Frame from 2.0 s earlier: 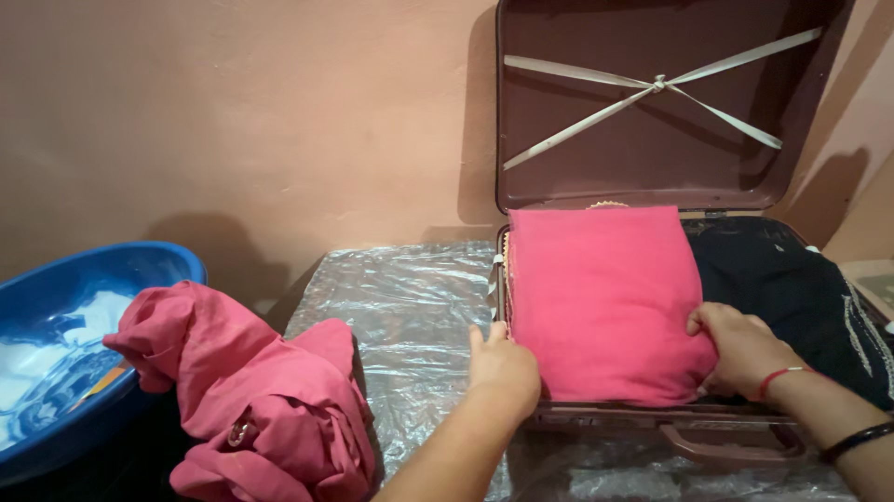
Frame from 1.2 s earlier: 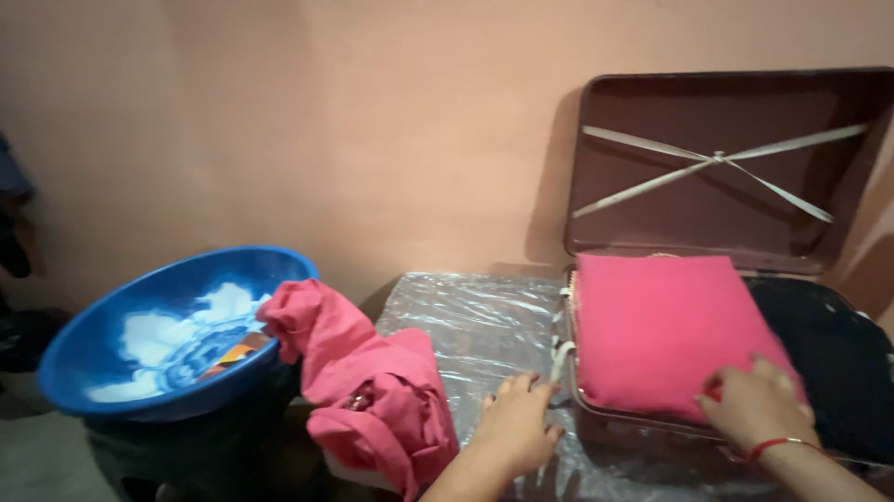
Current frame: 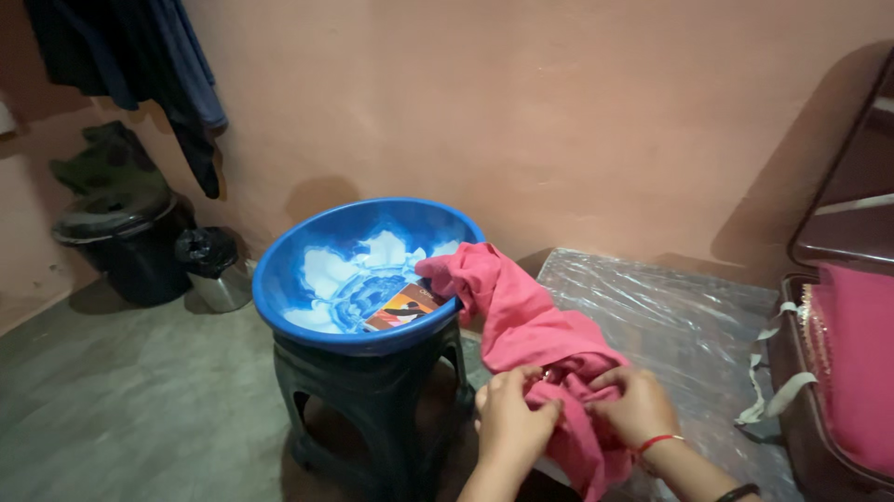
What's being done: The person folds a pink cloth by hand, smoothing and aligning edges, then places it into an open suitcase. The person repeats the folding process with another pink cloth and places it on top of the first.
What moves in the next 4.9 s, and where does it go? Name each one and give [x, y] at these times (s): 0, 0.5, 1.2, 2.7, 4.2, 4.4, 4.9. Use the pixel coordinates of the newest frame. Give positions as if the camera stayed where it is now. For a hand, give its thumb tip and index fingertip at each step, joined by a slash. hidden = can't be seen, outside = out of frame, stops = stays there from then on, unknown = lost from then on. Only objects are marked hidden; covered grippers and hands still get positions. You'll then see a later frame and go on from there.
pink cloth: [552, 356] [687, 349] outside outside outside outside outside
left hand: [559, 408]/[537, 377] [634, 408]/[630, 384] outside outside unknown
right hand: [594, 408]/[599, 388] [818, 310]/[840, 310] outside unknown

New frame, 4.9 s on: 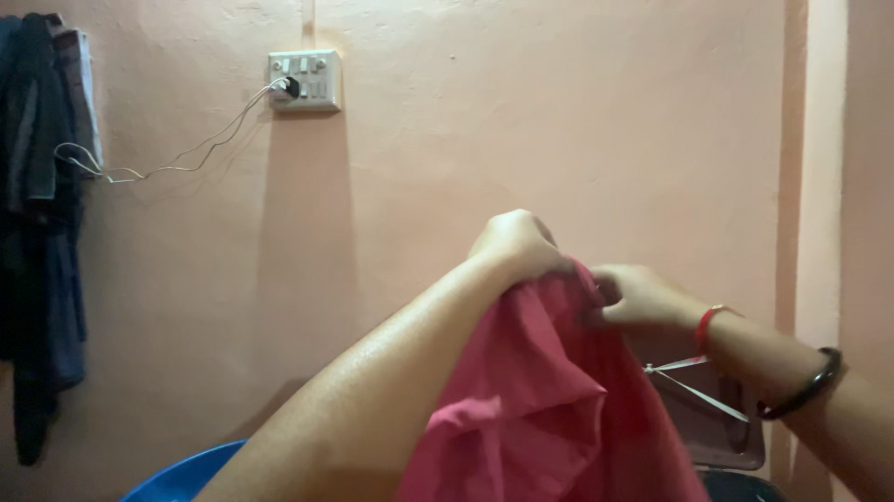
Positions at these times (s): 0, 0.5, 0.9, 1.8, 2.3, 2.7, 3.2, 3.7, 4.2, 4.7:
pink cloth: [545, 404] [526, 413] [572, 431] [529, 487] outside outside outside outside outside outside
left hand: [563, 266]/[546, 255] [466, 251]/[454, 244] [452, 333]/[438, 347] [550, 332]/[567, 335] [542, 419]/[537, 428] [511, 392]/[542, 390] [496, 406]/[507, 394] outside/[535, 489] [549, 475]/[541, 445] [465, 427]/[473, 419]
right hand: [573, 318]/[561, 292] [685, 345]/[670, 338] [649, 308]/[638, 315] [573, 432]/[567, 384] [595, 353]/[583, 351] [584, 428]/[567, 426] outside [564, 452]/[537, 432] [588, 497]/outside [681, 438]/[679, 442]

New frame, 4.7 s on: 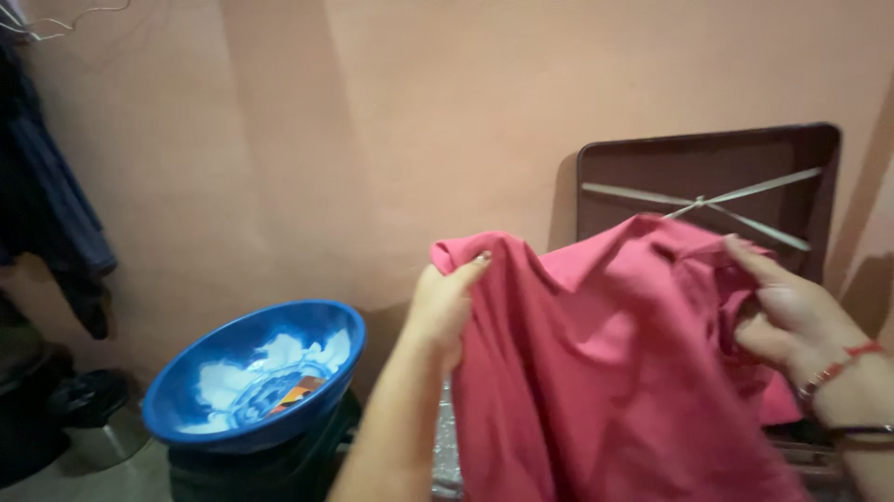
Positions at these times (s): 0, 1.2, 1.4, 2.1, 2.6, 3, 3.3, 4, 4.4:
pink cloth: [608, 363] [611, 294] [609, 291] [587, 282] [593, 304] [602, 349] [580, 354] [566, 342] [602, 370]
left hand: [486, 254]/[494, 246] [525, 141]/[538, 146] [522, 149]/[533, 141] [531, 60]/[552, 56] [457, 131]/[450, 115] [599, 226]/[584, 199] [560, 198]/[572, 196] [596, 268]/[581, 261] [558, 235]/[568, 243]
right hand: [733, 242]/[728, 248] [732, 175]/[725, 165] [732, 184]/[727, 176] [620, 293]/[603, 282] [691, 184]/[672, 182] [578, 164]/[573, 157] [614, 296]/[614, 261] [603, 133]/[582, 136] [590, 249]/[581, 227]

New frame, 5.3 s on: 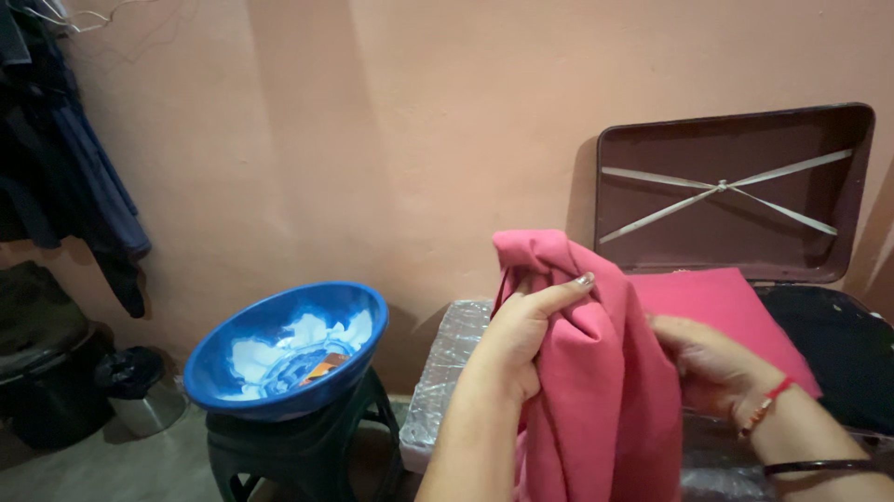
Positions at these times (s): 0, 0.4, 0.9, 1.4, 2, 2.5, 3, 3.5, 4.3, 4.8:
pink cloth: [594, 376] [619, 332] [635, 323] [665, 237] [631, 183] [644, 130] [655, 116] [637, 133] [610, 186] [606, 182]
left hand: [582, 283]/[577, 257] [518, 228]/[516, 216] [460, 154]/[480, 158] [409, 91]/[429, 99] [389, 19]/[367, 34] outside outside outside [309, 24]/outside [326, 68]/[342, 63]
right hand: [637, 307]/[605, 320] [781, 230]/[771, 226] [804, 217]/[781, 234] outside outside outside outside outside outside outside

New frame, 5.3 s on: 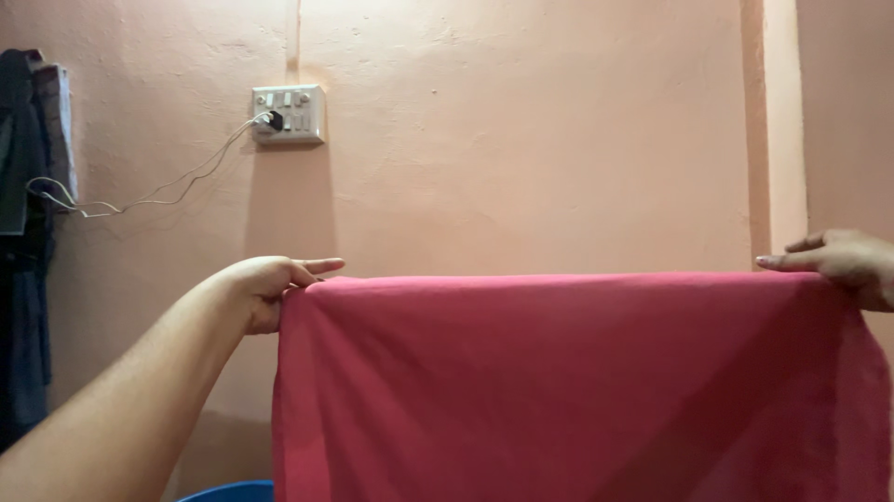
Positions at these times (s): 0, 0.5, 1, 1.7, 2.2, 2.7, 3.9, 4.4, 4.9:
pink cloth: [573, 390] [568, 378] [569, 362] [577, 406] [580, 384] [589, 377] [574, 362] [571, 340] [597, 310]
left hand: [317, 288]/[341, 265] [313, 251]/[324, 231] [299, 243]/[316, 222] [332, 284]/[352, 257] [338, 269]/[353, 240] [327, 280]/[341, 250] [309, 258]/[308, 245] [308, 243]/[309, 246] [319, 181]/[327, 175]
right hand: [759, 259]/[792, 258] [805, 237]/[812, 208] [813, 222]/[786, 217] [789, 261]/[787, 228] [809, 237]/[815, 218] [821, 248]/[802, 226] [816, 245]/[805, 242] [836, 233]/[817, 228] [772, 198]/[756, 193]

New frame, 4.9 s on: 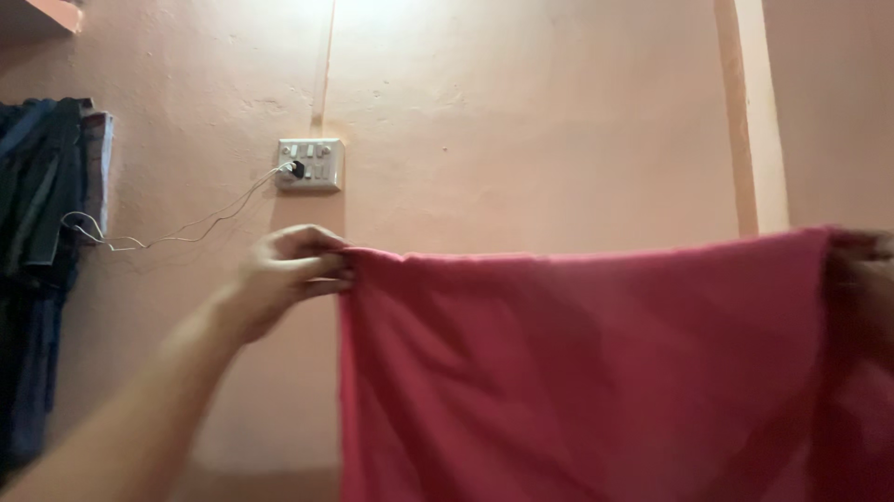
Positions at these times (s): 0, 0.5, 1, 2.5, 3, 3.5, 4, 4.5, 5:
pink cloth: [587, 379] [543, 430] [533, 469] [527, 447] [658, 464] [755, 447] [874, 451] outside outside
left hand: [336, 258]/[343, 252] [550, 280]/[554, 266] [537, 320]/[541, 309] [436, 319]/[418, 309] [525, 384]/[508, 372] [606, 356]/[596, 343] [681, 338]/[690, 340] [735, 325]/[744, 333] [740, 307]/[756, 306]
right hand: [740, 276]/[726, 271] [578, 269]/[563, 267] [563, 303]/[559, 299] [605, 408]/[628, 404] [718, 355]/[738, 357] [890, 341]/[890, 308] outside outside outside

